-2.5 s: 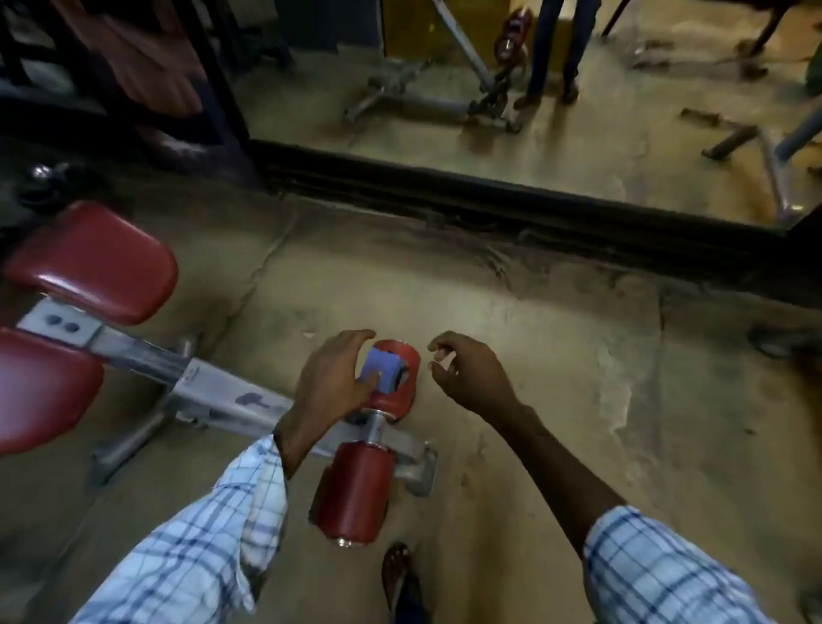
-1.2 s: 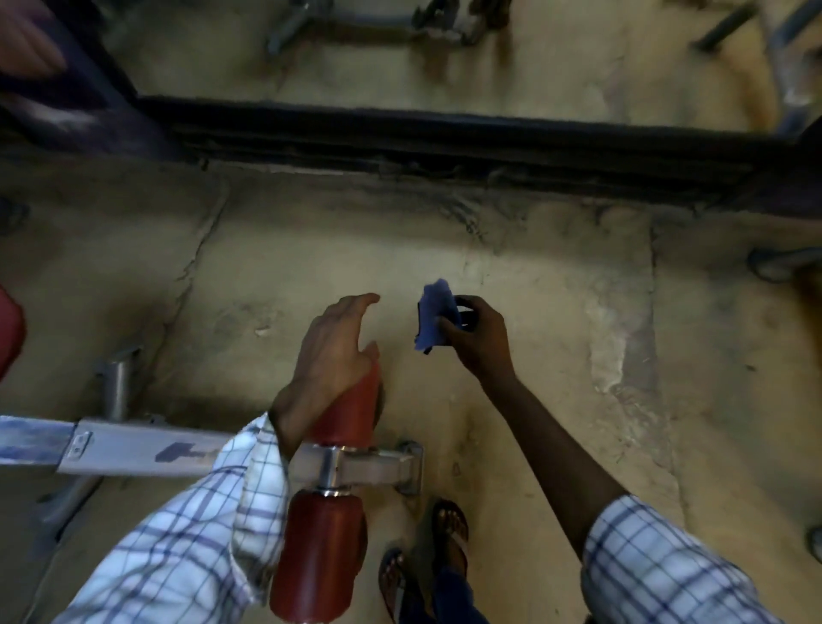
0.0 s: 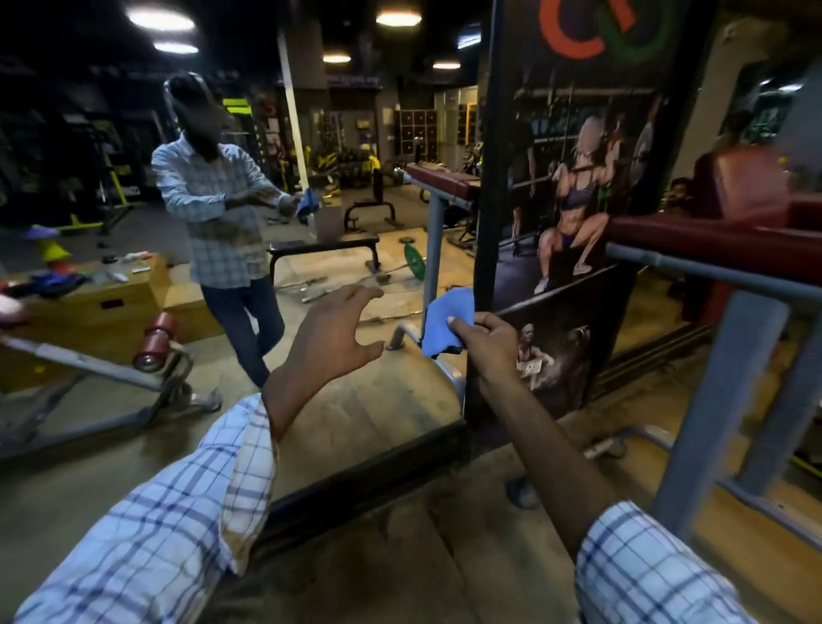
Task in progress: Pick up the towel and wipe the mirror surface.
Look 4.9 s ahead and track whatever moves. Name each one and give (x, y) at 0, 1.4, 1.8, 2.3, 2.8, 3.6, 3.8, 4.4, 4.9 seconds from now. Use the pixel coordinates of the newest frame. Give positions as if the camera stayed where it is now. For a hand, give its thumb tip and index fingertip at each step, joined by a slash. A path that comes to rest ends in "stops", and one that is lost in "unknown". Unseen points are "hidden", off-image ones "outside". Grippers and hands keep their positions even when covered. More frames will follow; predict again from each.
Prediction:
blue cloth towel: (447, 320) (491, 27) (471, 33) (480, 10) outside (480, 2) (472, 27) (453, 83) (461, 38)
left hand: (385, 346)/(381, 291) (431, 80)/(425, 22) (431, 70)/(422, 14) (432, 60)/(424, 1) (428, 55)/outside (425, 57)/outside (424, 56)/outside (417, 57)/outside (398, 58)/(388, 3)
right hand: (449, 323)/(457, 327) (484, 36)/(494, 22) (462, 45)/(466, 37) (471, 22)/(475, 9) outside (471, 7)/outside (466, 36)/(470, 22) (447, 101)/(448, 88) (449, 48)/(455, 38)

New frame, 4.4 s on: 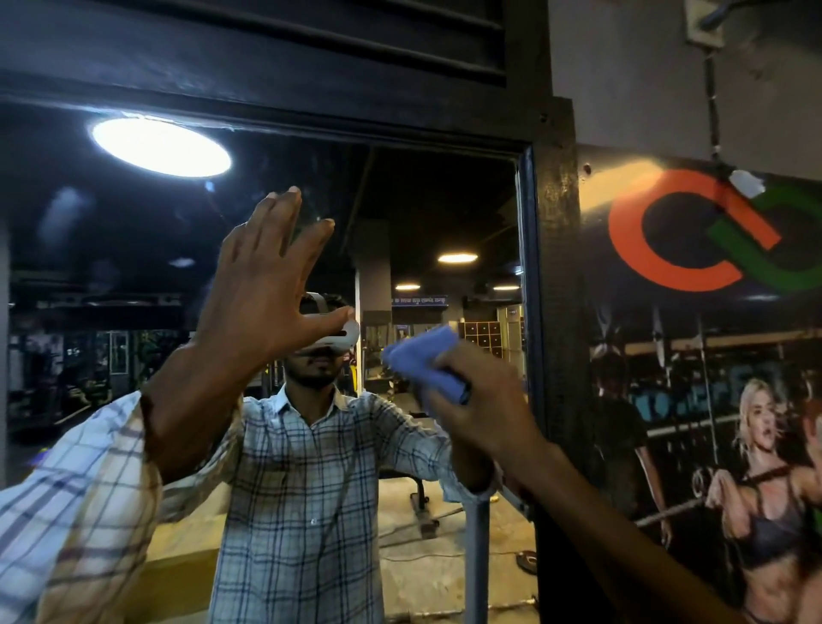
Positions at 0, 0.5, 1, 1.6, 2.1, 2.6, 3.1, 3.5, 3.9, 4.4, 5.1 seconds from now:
blue cloth towel: (426, 360) (441, 274) (310, 307) (290, 211) (252, 179) (232, 198) (246, 285) (324, 310) (293, 243) (142, 281) (143, 213)
left hand: (350, 310)/(325, 216) (303, 314)/(278, 223) (261, 310)/(233, 221) (209, 306)/(177, 213) (161, 314)/(131, 217) (131, 321)/(104, 222) (113, 325)/(84, 224) (108, 329)/(75, 228) (104, 328)/(77, 229) (49, 309)/(23, 222) outside
right hand: (426, 388)/(425, 364) (426, 291)/(436, 274) (320, 335)/(318, 316) (290, 230)/(297, 212) (255, 202)/(262, 183) (234, 221)/(239, 205) (244, 308)/(255, 287) (316, 327)/(326, 307) (283, 262)/(297, 242) (160, 314)/(156, 294) (141, 243)/(139, 220)

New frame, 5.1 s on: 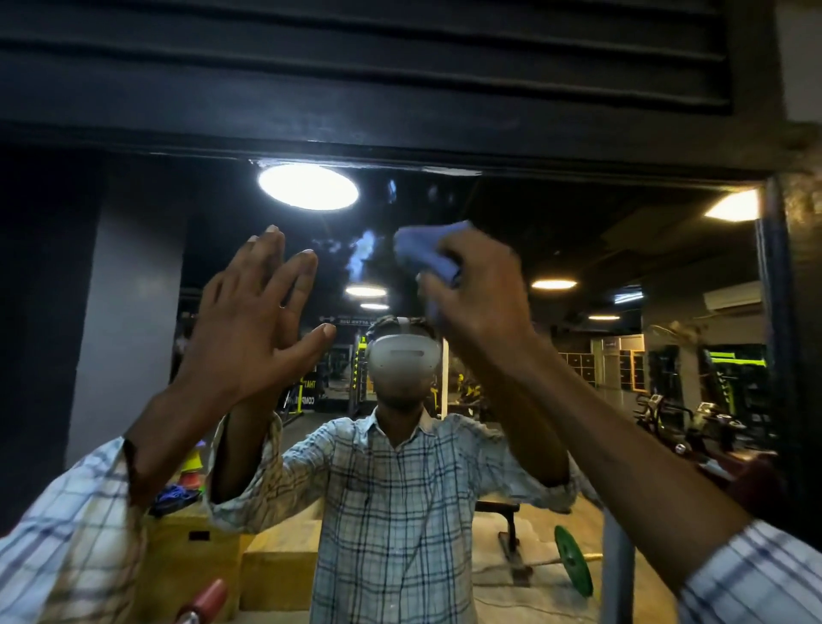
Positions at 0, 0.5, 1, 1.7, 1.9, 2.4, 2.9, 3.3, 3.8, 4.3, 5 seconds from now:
blue cloth towel: (430, 250) (408, 188) (347, 252) (404, 339) (298, 389) (330, 294) (243, 301) (236, 241) (295, 173) (242, 236) (268, 314)
left hand: (329, 329)/(309, 251) (270, 327)/(258, 247) (234, 337)/(226, 254) (226, 339)/(218, 257) (226, 340)/(217, 258) (191, 337)/(185, 257) (185, 337)/(175, 256) (178, 336)/(166, 254) (172, 336)/(158, 252) (152, 336)/(142, 253) (112, 339)/(110, 255)
right hand: (425, 275)/(426, 255) (408, 202)/(418, 188) (345, 267)/(355, 252) (397, 354)/(408, 333) (302, 421)/(303, 395) (330, 314)/(329, 291) (254, 322)/(253, 308) (248, 265)/(252, 249) (288, 190)/(297, 178) (244, 255)/(247, 245) (259, 330)/(276, 312)

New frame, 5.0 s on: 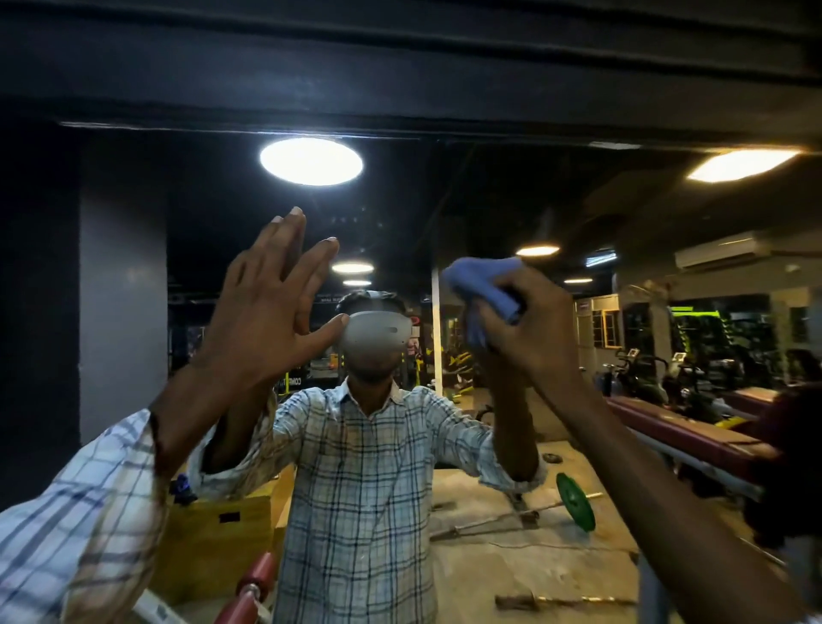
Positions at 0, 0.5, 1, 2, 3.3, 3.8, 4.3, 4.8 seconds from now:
blue cloth towel: (484, 286) (388, 342) (381, 269) (363, 150) (333, 306) (327, 272) (287, 262) (285, 202)
left hand: (345, 318)/(325, 238) (320, 316)/(299, 233) (289, 313)/(266, 232) (263, 311)/(241, 228) (234, 323)/(214, 238) (217, 322)/(197, 239) (183, 313)/(161, 230) (133, 312)/(114, 228)
right hand: (481, 300)/(487, 283) (386, 363)/(388, 342) (383, 288)/(386, 272) (361, 163)/(370, 151) (333, 328)/(339, 311) (323, 296)/(327, 280) (293, 287)/(292, 274) (282, 223)/(280, 207)

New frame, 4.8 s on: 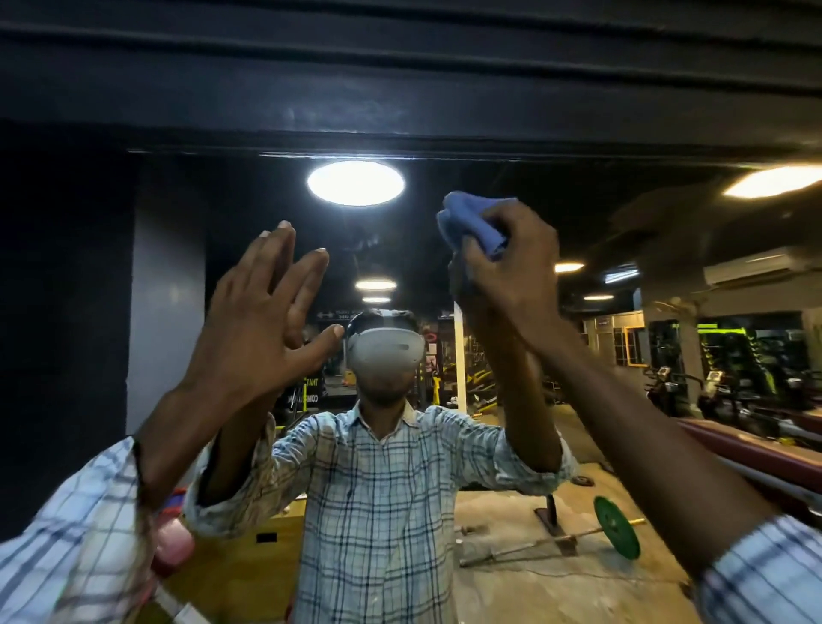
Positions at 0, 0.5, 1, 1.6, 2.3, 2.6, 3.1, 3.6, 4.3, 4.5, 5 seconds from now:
blue cloth towel: (477, 223) (375, 249) (415, 167) (358, 259) (336, 370) (315, 310) (306, 230) (307, 161) (320, 282) (262, 337) (285, 240)
left hand: (338, 328)/(317, 248) (321, 332)/(301, 253) (303, 336)/(280, 253) (277, 340)/(255, 259) (260, 343)/(240, 261) (241, 344)/(219, 260) (216, 341)/(194, 256) (194, 344)/(171, 259) (174, 357)/(141, 269) (163, 355)/(142, 269) (135, 359)/(109, 267)
right hand: (470, 242)/(472, 227) (382, 270)/(383, 253) (413, 175)/(422, 168) (366, 284)/(370, 271) (346, 402)/(342, 382) (324, 342)/(326, 326) (313, 253)/(317, 240) (308, 182)/(318, 168) (314, 305)/(322, 289) (265, 361)/(270, 346) (283, 262)/(291, 248)

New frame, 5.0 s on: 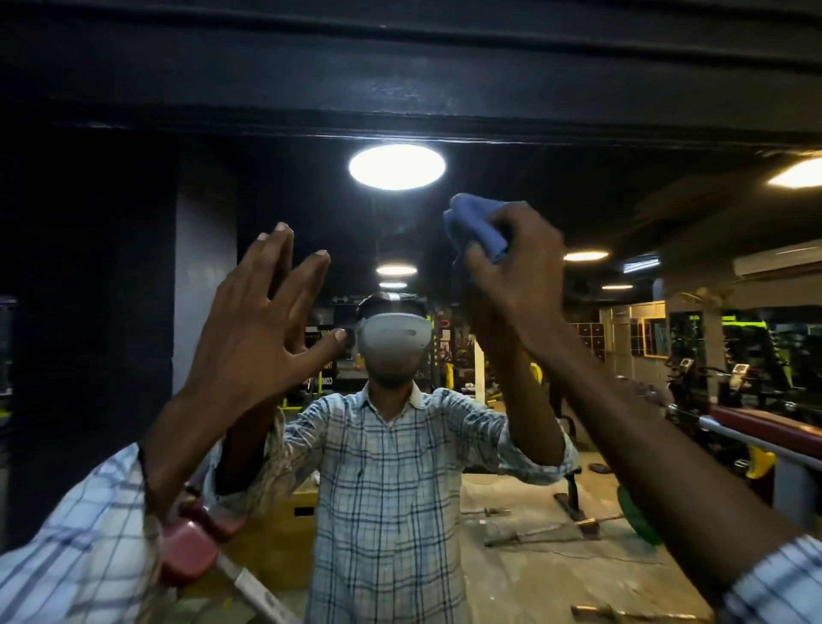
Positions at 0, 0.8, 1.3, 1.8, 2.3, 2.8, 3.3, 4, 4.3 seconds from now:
blue cloth towel: (478, 224) (364, 209) (301, 207) (336, 143) (268, 305) (209, 273) (291, 159) (211, 200) (191, 264)
left hand: (343, 334)/(317, 247) (251, 324)/(234, 235) (223, 327)/(199, 235) (188, 329)/(162, 240) (172, 338)/(149, 247) (137, 335)/(115, 237) (106, 337)/(83, 231) (40, 341)/(27, 236) (41, 341)/(21, 238)
right hand: (475, 245)/(480, 232) (360, 238)/(367, 222) (310, 236)/(311, 221) (333, 157)/(352, 149) (271, 334)/(275, 318) (226, 302)/(224, 284) (287, 173)/(300, 166) (211, 214)/(219, 201) (192, 290)/(204, 273)

